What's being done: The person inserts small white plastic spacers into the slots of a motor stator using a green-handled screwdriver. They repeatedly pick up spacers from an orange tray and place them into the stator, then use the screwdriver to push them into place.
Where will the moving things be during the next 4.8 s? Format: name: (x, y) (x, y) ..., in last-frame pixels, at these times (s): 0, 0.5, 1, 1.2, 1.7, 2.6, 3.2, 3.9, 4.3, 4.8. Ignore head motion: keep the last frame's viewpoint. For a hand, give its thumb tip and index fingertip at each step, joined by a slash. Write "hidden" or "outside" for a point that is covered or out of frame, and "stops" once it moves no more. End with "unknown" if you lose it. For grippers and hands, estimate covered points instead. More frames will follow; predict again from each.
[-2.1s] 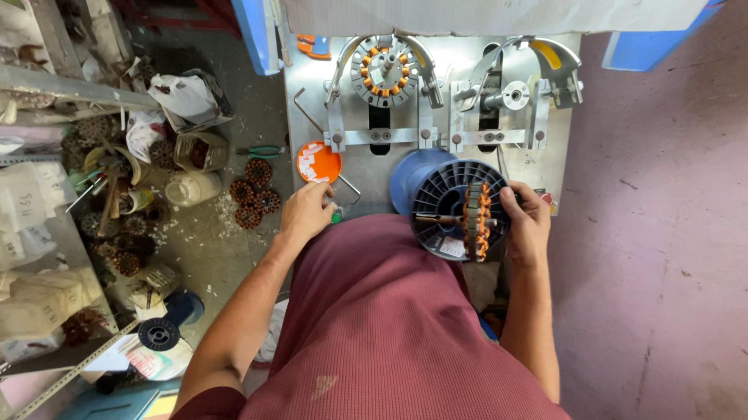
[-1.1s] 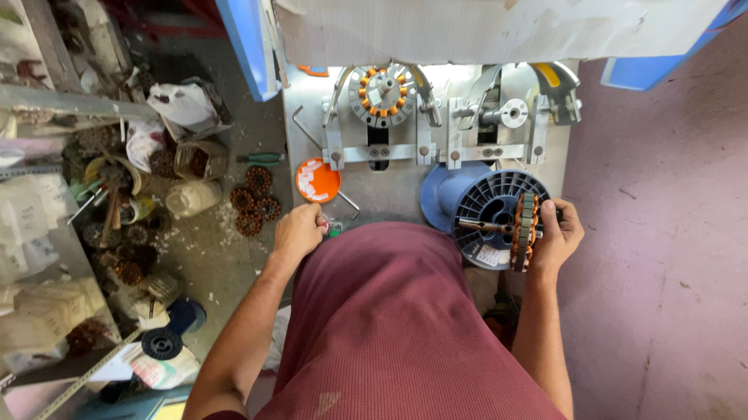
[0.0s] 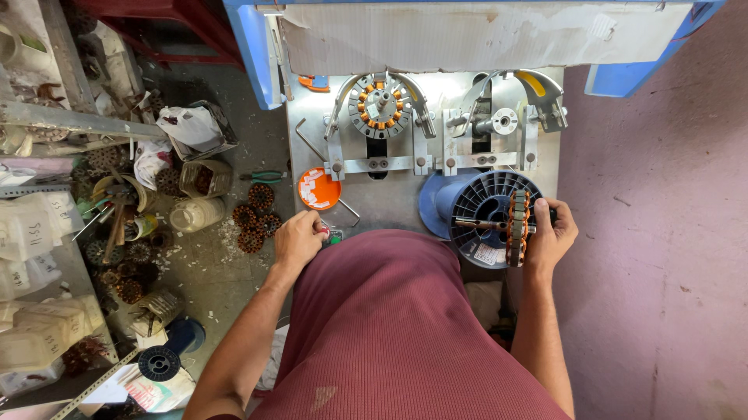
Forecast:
copper-wound stator with shaft: (518, 228) (517, 231) (520, 232) (522, 232) (524, 235) (521, 233) (513, 235) (493, 228) (470, 224) (471, 224)
large blue plastic spool: (487, 216) (486, 219) (487, 219) (489, 220) (491, 221) (488, 220) (486, 222) (474, 218) (456, 215) (457, 215)
green-handled screwdriver: (553, 215) (552, 218) (553, 218) (553, 218) (555, 218) (553, 218) (550, 221) (535, 224) (513, 220) (514, 220)
left hand: (328, 236)/(316, 230) (326, 236)/(318, 227) (326, 235)/(317, 227) (326, 235)/(318, 227) (327, 236)/(317, 227) (328, 235)/(317, 227) (350, 219)/(341, 216) (463, 193)/(457, 184) (438, 187)/(438, 177) (439, 187)/(436, 174)
right hand: (542, 201)/(536, 203) (541, 204)/(535, 206) (542, 206)/(537, 207) (542, 204)/(537, 207) (544, 206)/(539, 209) (543, 205)/(537, 208) (540, 208)/(535, 209) (527, 211)/(520, 215) (505, 205)/(500, 211) (505, 205)/(502, 209)

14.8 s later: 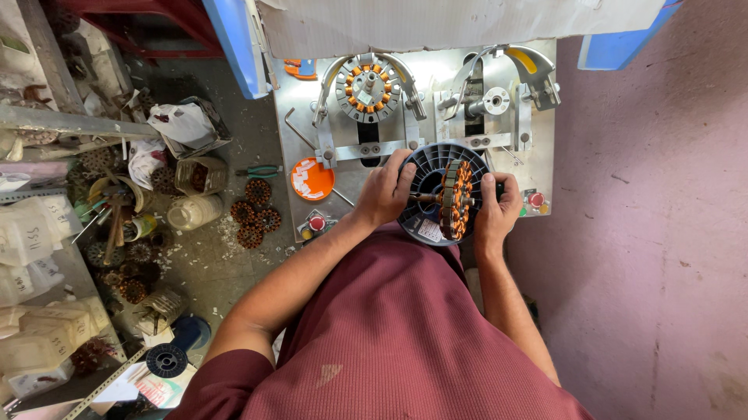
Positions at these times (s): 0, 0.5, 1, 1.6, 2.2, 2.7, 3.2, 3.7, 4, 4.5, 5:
copper-wound stator with shaft: (456, 199) (455, 199) (455, 199) (456, 199) (456, 198) (456, 199) (456, 199) (457, 200) (458, 200) (458, 191) (470, 190)
green-handled screwdriver: (499, 188) (499, 188) (499, 187) (498, 187) (498, 188) (499, 187) (498, 188) (499, 189) (500, 189) (563, 203) (544, 227)
left hand: (411, 164)/(412, 156) (410, 165)/(413, 157) (410, 165)/(412, 156) (410, 164)/(412, 155) (410, 165)/(412, 157) (410, 164)/(412, 156) (410, 165)/(412, 158) (410, 165)/(412, 157) (411, 165)/(411, 155) (438, 180)/(440, 139) (456, 198)/(479, 175)
right hand: (489, 174)/(485, 183) (488, 175)/(485, 182) (489, 174)/(485, 182) (489, 174)/(485, 183) (488, 175)/(484, 182) (489, 174)/(485, 182) (488, 175)/(484, 184) (488, 175)/(485, 183) (489, 175)/(486, 184) (553, 189)/(598, 174) (507, 209)/(574, 220)

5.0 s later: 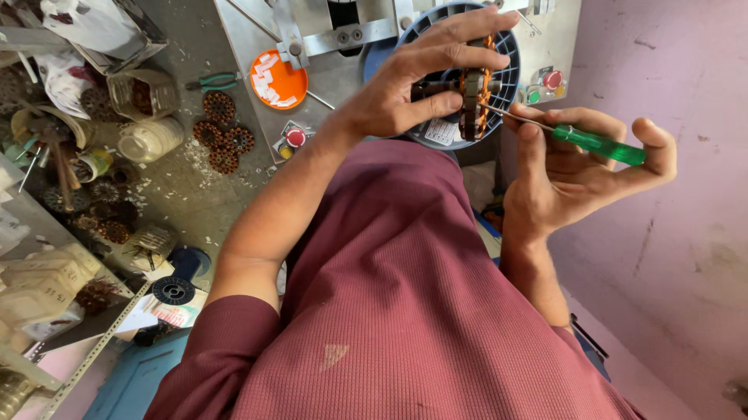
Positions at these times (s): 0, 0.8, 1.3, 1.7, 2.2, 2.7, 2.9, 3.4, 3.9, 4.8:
copper-wound stator with shaft: (476, 91) (474, 90) (475, 94) (482, 102) (458, 81) stops
green-handled screwdriver: (581, 139) (545, 127) (580, 138) (561, 84) (620, 128) (552, 135) (564, 139) (446, 172) (482, 166) (501, 165)
small white plastic spacer: hidden hidden hidden hidden hidden hidden hidden (368, 128) (421, 139) (451, 148)
left hand: (460, 106)/(493, 71) (468, 112)/(486, 77) (465, 98)/(490, 76) (468, 101)/(491, 80) (248, 85)/(244, 82) (257, 72)/(251, 70) (254, 72)/(249, 69) (356, 136)/(353, 124) (411, 137)/(407, 129) (442, 152)/(442, 138)
right hand: (531, 118)/(627, 128) (500, 115)/(573, 125) (532, 117)/(644, 140) (510, 102)/(589, 59) (585, 107)/(671, 103) (505, 129)/(600, 107) (510, 125)/(617, 109) (393, 164)/(397, 140) (427, 143)/(437, 132) (458, 150)/(470, 139)

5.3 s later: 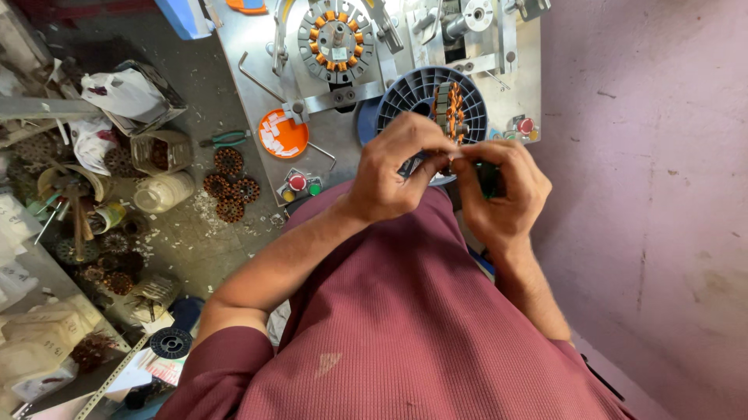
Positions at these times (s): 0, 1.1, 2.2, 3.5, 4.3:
copper-wound stator with shaft: (448, 119) (458, 137) (451, 142) stops
green-handled screwdriver: (489, 178) (477, 159) (498, 126) (553, 129) (533, 138)
small white plastic spacer: (455, 155) (452, 136) (452, 147) hidden hidden
left hand: (446, 157)/(451, 145) (441, 141)/(460, 118) (433, 166)/(451, 113) (429, 139)/(455, 104) (428, 133)/(451, 108)
right hand: (458, 156)/(472, 150) (459, 142)/(459, 143) (458, 141)/(464, 134) (566, 106)/(589, 89) (486, 133)/(596, 123)

